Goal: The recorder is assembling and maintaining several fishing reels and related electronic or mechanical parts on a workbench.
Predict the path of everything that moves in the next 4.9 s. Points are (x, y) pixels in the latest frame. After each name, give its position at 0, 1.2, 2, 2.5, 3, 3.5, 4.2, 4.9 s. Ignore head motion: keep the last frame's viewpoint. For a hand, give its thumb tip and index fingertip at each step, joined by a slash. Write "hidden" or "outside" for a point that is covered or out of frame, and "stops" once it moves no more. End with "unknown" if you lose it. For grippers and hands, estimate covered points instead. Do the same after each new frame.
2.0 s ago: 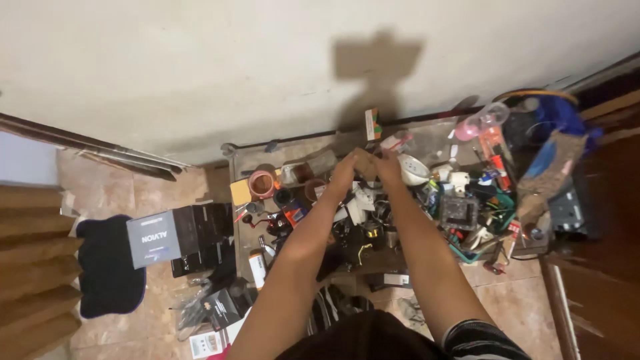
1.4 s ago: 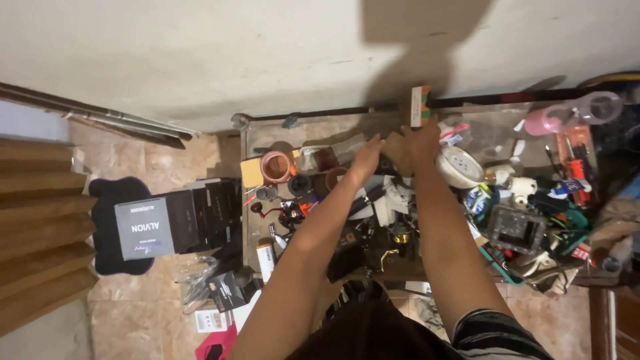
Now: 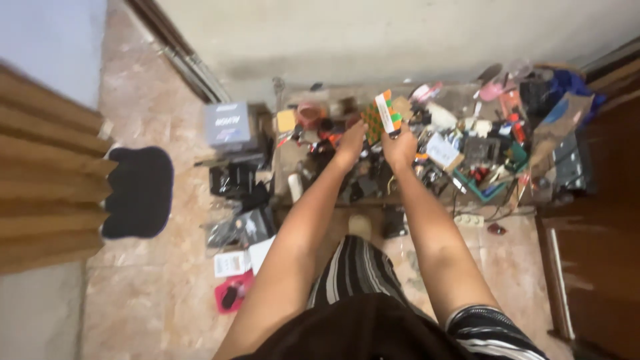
small orange, green and white box: (383, 115) (295, 264) (274, 280) (286, 276) (276, 275) stops
left hand: (366, 125)/(368, 118) (295, 268)/(297, 258) (263, 291)/(264, 283) (282, 288)/(282, 282) (280, 305)/(285, 308) (295, 339)/(300, 326) outside/(351, 341) (346, 317)/(352, 292)
right hand: (386, 129)/(394, 125) (294, 285)/(304, 275) (269, 294)/(276, 288) (278, 288)/(285, 284) (297, 303)/(306, 295) (333, 335)/(341, 322) outside (416, 331)/(416, 316)

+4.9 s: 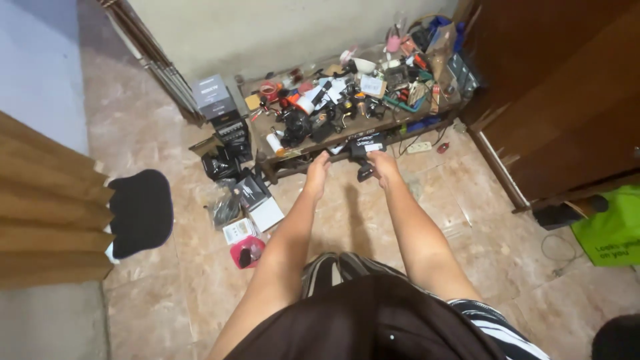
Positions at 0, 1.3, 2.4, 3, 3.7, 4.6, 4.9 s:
brown and blue wrapped package: (440, 50) (440, 50) (440, 50) (441, 51) (451, 59) (464, 52) (476, 77)
left hand: (324, 153)/(325, 150) (436, 108)/(434, 110) (440, 29)/(445, 31) (454, 13)/(452, 18) (458, 25)/(459, 30) (476, 36)/(476, 36) (482, 74)/(481, 71)
right hand: (369, 151)/(368, 149) (486, 112)/(484, 112) (464, 42)/(463, 47) (464, 23)/(464, 30) (471, 18)/(478, 17) (487, 35)/(492, 26) (503, 55)/(509, 47)

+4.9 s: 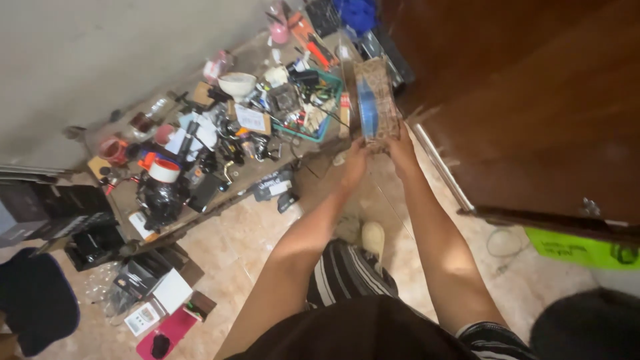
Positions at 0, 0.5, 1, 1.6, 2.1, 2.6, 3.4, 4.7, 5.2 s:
brown and blue wrapped package: (376, 103) (410, 166) (403, 191) (391, 205) (382, 226) stops
left hand: (368, 147)/(368, 137) (404, 198)/(404, 193) (401, 214)/(401, 210) (398, 220)/(403, 213) (376, 237)/(371, 224) (334, 263)/(334, 249) (263, 238)/(265, 222) (173, 211)/(177, 202) (142, 238)/(148, 229)
right hand: (385, 137)/(395, 115) (418, 193)/(423, 180) (411, 209)/(413, 199) (412, 218)/(413, 212) (403, 226)/(397, 211) (366, 235)/(357, 234) (305, 205)/(301, 191) (204, 178)/(197, 178) (171, 200)/(167, 194)

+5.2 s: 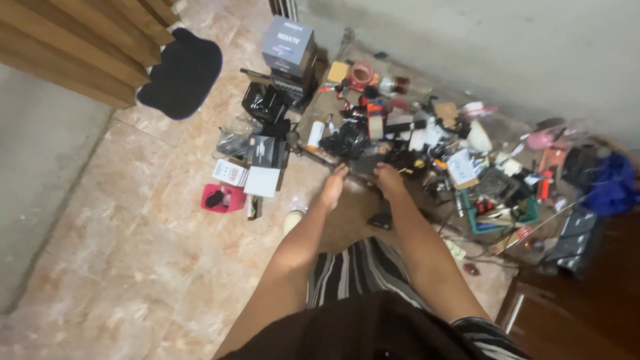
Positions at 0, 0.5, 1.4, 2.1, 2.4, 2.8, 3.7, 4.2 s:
reddish tape roll: (361, 73) (361, 73) (361, 73) (351, 96) (353, 91) (354, 95) (317, 161) (307, 192)
left hand: (345, 170)/(345, 165) (307, 129)/(310, 126) (324, 79)/(324, 78) (343, 85)/(341, 76) (344, 78)/(339, 74) (340, 81)/(338, 76) (302, 156)/(304, 150) (288, 189)/(290, 183)
right hand: (376, 169)/(375, 162) (339, 138)/(340, 134) (347, 82)/(348, 78) (356, 76)/(359, 73) (360, 73)/(363, 70) (358, 85)/(363, 85) (320, 155)/(324, 153) (310, 187)/(313, 186)

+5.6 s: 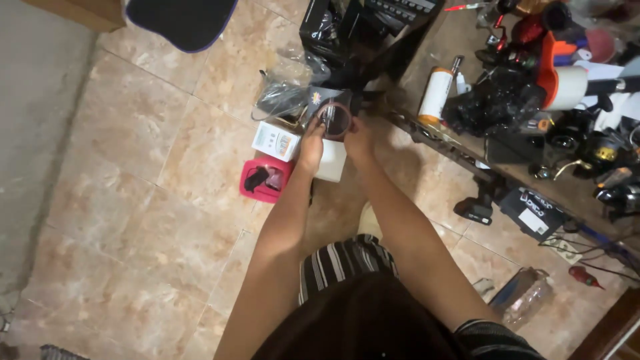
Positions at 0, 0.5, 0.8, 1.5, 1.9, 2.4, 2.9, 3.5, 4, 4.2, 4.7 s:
reddish tape roll: (333, 119) (344, 127) stops
orange and blue tape dispenser: (561, 76) (561, 76) (561, 76) (561, 76) (576, 100) (590, 107) (628, 76) (515, 91) (404, 143) (372, 165) (296, 184)
left hand: (322, 125)/(320, 117) (332, 139)/(329, 129) (379, 143)/(379, 132) (529, 107)/(522, 98) (573, 118)/(563, 110) (582, 126)/(588, 127) (632, 121)/outside (507, 150)/(520, 143) (387, 210)/(400, 208) (345, 231)/(359, 225) (253, 260)/(268, 247)
right hand: (347, 129)/(349, 117) (355, 152)/(362, 136) (401, 164)/(401, 154) (576, 114)/(590, 111) (594, 121)/(600, 117) (606, 130)/(617, 128) outside (554, 177)/(575, 168) (398, 233)/(409, 221) (362, 249)/(371, 238) (261, 274)/(264, 267)

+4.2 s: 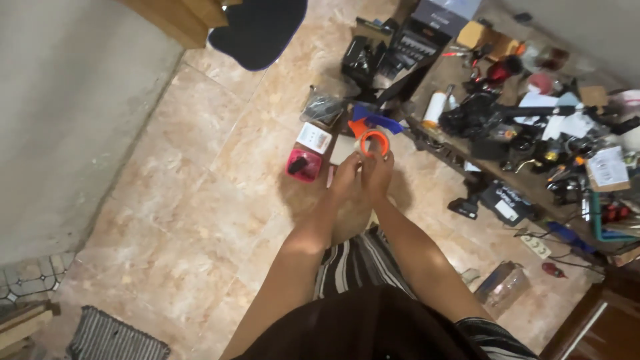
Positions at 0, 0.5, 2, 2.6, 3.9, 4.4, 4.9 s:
orange and blue tape dispenser: (372, 135) (309, 150) (309, 135) (324, 132) stops
left hand: (357, 154)/(366, 152) (296, 172)/(305, 165) (304, 152)/(309, 149) (328, 156)/(329, 153) (486, 151)/(483, 148) (523, 120)/(518, 119) (529, 117)/(522, 116)
right hand: (370, 152)/(375, 147) (304, 174)/(306, 169) (307, 157)/(306, 147) (347, 168)/(353, 156) (514, 183)/(523, 177) (545, 144)/(554, 145) (542, 132)/(541, 134)

